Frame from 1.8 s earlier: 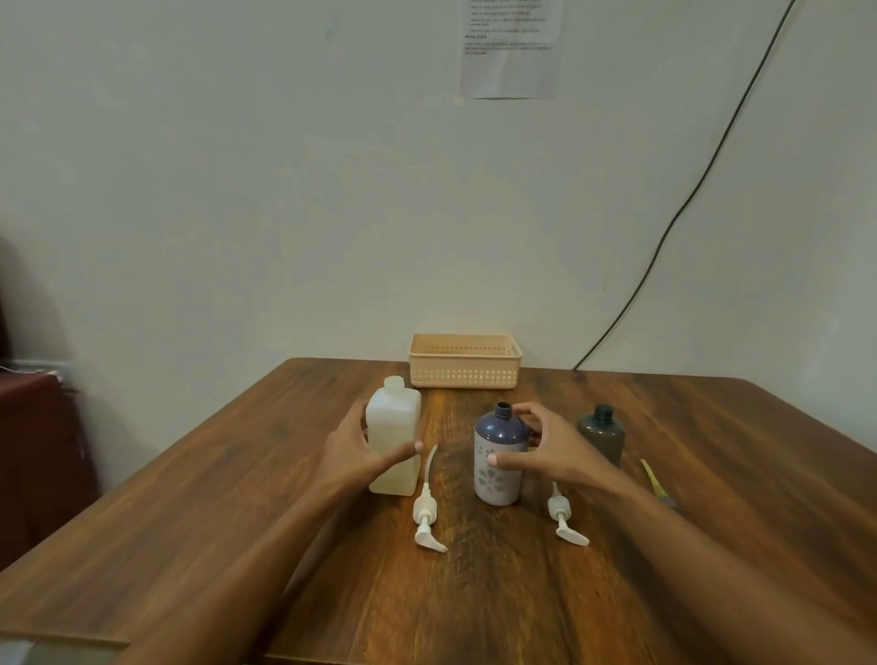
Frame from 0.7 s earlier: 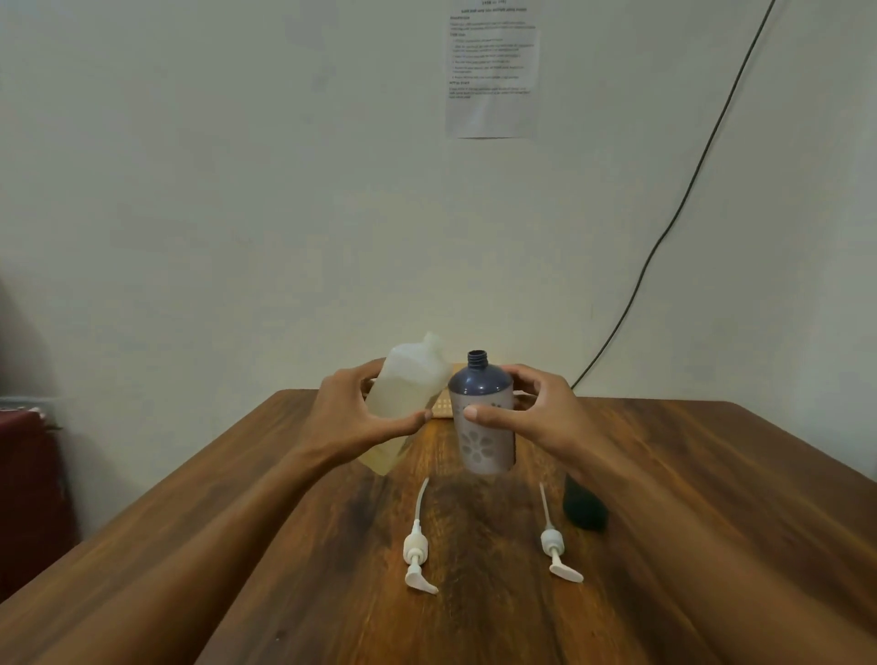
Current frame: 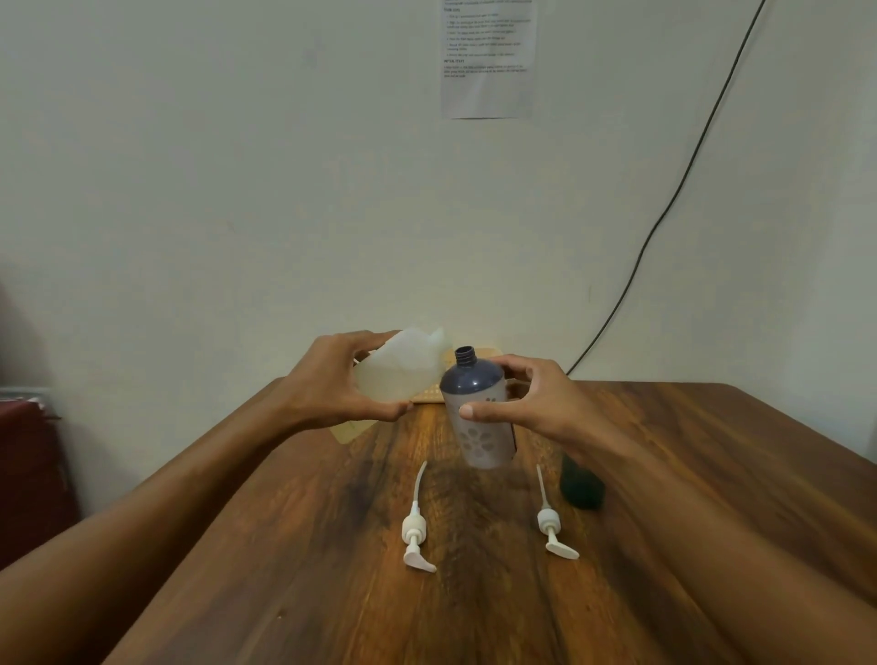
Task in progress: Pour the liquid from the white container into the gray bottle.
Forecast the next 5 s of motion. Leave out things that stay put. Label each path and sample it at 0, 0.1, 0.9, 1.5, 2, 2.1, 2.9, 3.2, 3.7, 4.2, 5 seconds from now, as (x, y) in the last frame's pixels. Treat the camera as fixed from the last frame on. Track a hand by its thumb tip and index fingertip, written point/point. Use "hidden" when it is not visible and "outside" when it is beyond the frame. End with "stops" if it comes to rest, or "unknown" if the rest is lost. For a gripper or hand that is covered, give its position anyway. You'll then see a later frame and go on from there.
right hand: (467, 404)/(474, 364) (467, 404)/(473, 363) (465, 412)/(473, 367) (464, 420)/(471, 371) stops

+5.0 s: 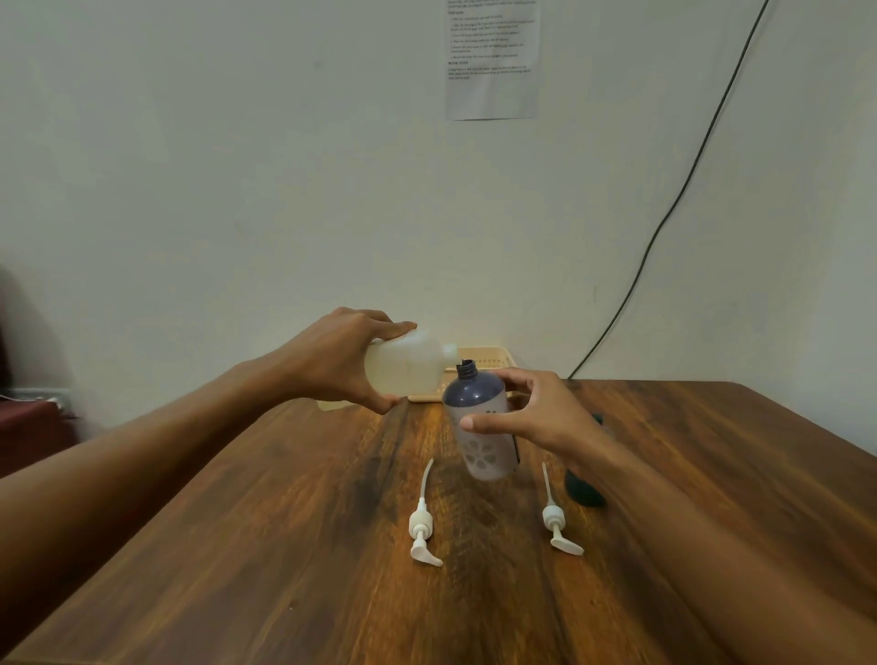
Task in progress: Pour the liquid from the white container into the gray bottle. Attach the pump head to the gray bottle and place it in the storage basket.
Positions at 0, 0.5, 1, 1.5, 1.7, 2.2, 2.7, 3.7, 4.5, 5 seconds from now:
translucent white container: (386, 366) (386, 367) (384, 366) (385, 369) (387, 370) (393, 383) (385, 385) (370, 455) (363, 454) (363, 454)
gray bottle with flower pattern: (481, 424) (480, 426) (478, 425) (478, 427) (478, 428) (480, 418) (486, 409) (490, 420) (489, 409) (491, 399)
left hand: (403, 400)/(418, 318) (402, 401)/(418, 319) (402, 401)/(418, 320) (403, 402)/(419, 321) (405, 403)/(420, 322) (419, 405)/(421, 341) (413, 382)/(380, 338) (395, 456)/(361, 416) (439, 390)/(397, 308) (512, 427)/(479, 355)
right hand: (465, 417)/(476, 373) (463, 419)/(473, 376) (465, 419)/(473, 374) (464, 420)/(473, 376) (464, 419)/(473, 376) (469, 414)/(476, 370) (474, 401)/(486, 366) (482, 410)/(492, 374) (479, 401)/(492, 366) (480, 388)/(496, 352)

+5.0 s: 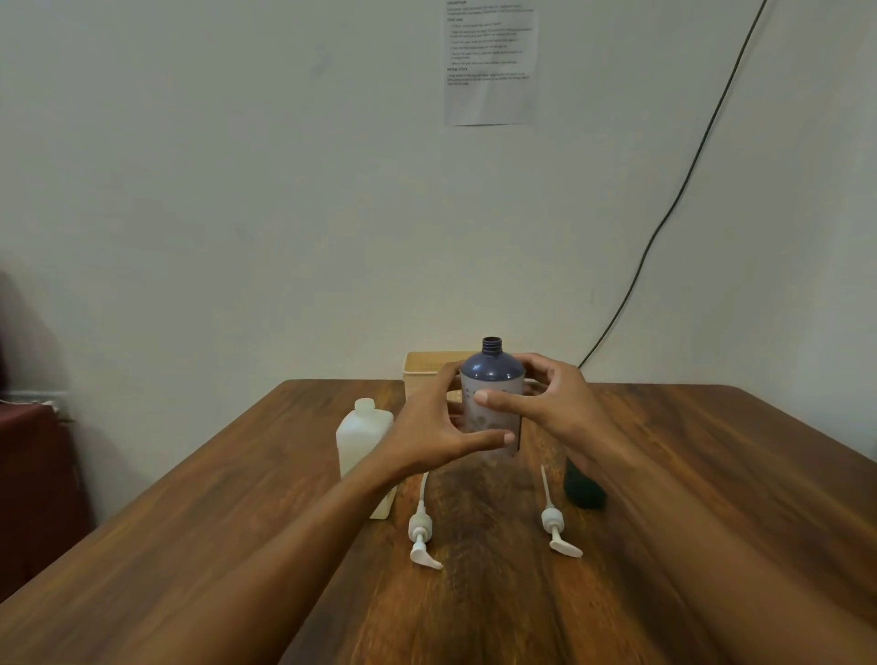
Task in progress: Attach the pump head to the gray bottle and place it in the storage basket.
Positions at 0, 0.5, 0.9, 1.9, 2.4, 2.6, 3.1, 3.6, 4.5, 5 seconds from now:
white pump head: (552, 520) (552, 520) (552, 520) (572, 280) (544, 253) (532, 264) (494, 328) (487, 346) (494, 347) (500, 345)
left hand: (513, 431)/(480, 359) (504, 421)/(472, 366) (500, 419)/(464, 366) (498, 424)/(464, 369) (497, 421)/(465, 368) (500, 423)/(467, 368) (502, 421)/(470, 368) (501, 420)/(468, 365) (506, 423)/(472, 368) (510, 417)/(478, 364)
right hand: (482, 392)/(496, 357) (487, 400)/(494, 361) (554, 485)/(514, 470) (575, 284)/(573, 257) (553, 254)/(549, 237) (540, 264)/(535, 249) (497, 328)/(493, 306) (490, 346)/(484, 326) (484, 348)/(491, 346) (494, 341)/(489, 344)

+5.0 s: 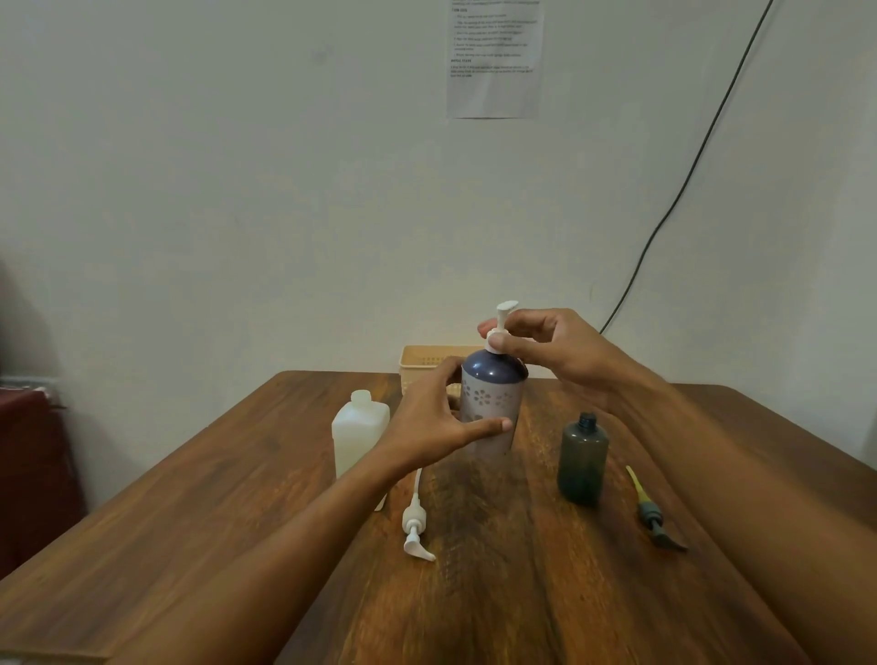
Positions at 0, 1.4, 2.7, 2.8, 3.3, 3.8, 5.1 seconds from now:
gray bottle with flower pattern: (491, 403) (498, 407) (473, 343) (470, 324) (432, 294) (419, 337) (419, 352)
white pump head: (499, 339) (506, 340) (480, 279) (474, 263) (431, 253) (414, 306) (420, 325)
left hand: (507, 412)/(475, 359) (514, 416)/(481, 360) (489, 348)/(463, 306) (485, 330)/(461, 292) (441, 304)/(427, 280) (421, 344)/(409, 324) (419, 341)/(404, 313)
right hand: (492, 336)/(487, 338) (492, 340)/(495, 340) (474, 305)/(476, 286) (468, 290)/(472, 272) (426, 272)/(436, 263) (408, 320)/(422, 309) (422, 324)/(441, 312)

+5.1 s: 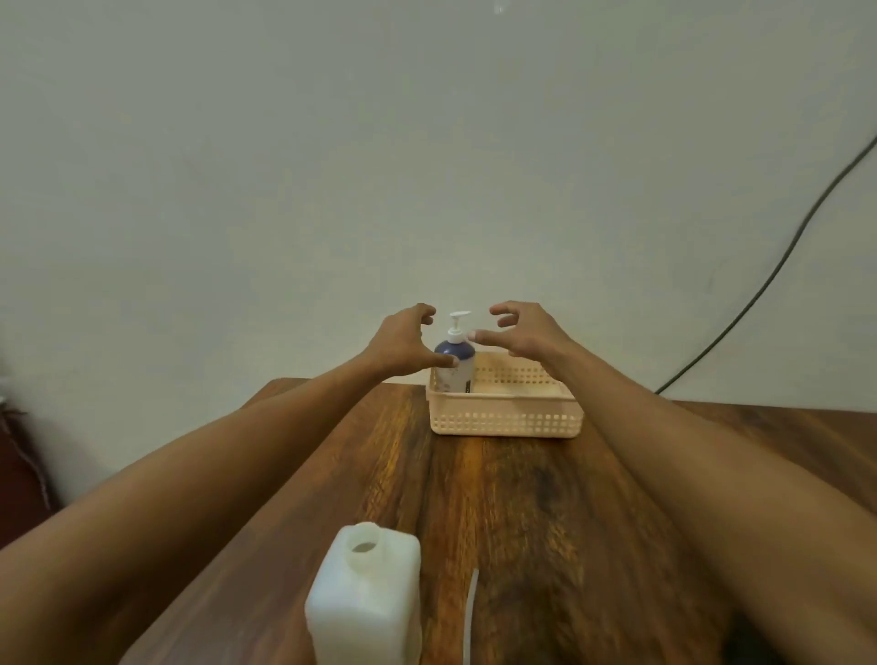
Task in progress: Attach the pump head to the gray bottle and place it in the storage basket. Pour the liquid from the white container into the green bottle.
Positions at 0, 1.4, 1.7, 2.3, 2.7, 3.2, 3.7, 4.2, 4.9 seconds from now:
translucent white container: (364, 606) (364, 606) (368, 603) (382, 562) (448, 518) (452, 494) (452, 491) (453, 482) (449, 468)
dark green bottle: outside outside outside (796, 601) (734, 554) (679, 597) (655, 588) (662, 608) (650, 612)
left hand: (459, 359)/(435, 310) (433, 622)/(385, 467) outside/(357, 531) outside/(372, 509) (553, 635)/(447, 454) (565, 614)/(506, 432) (563, 636)/(534, 434) (551, 629)/(540, 425) (542, 632)/(533, 417)
right hand: (464, 332)/(490, 309) outside/(836, 451) outside/(822, 585) outside/(804, 534) (825, 654)/(736, 463) outside/(686, 489) (679, 650)/(653, 474) outside/(661, 511) outside/(658, 521)

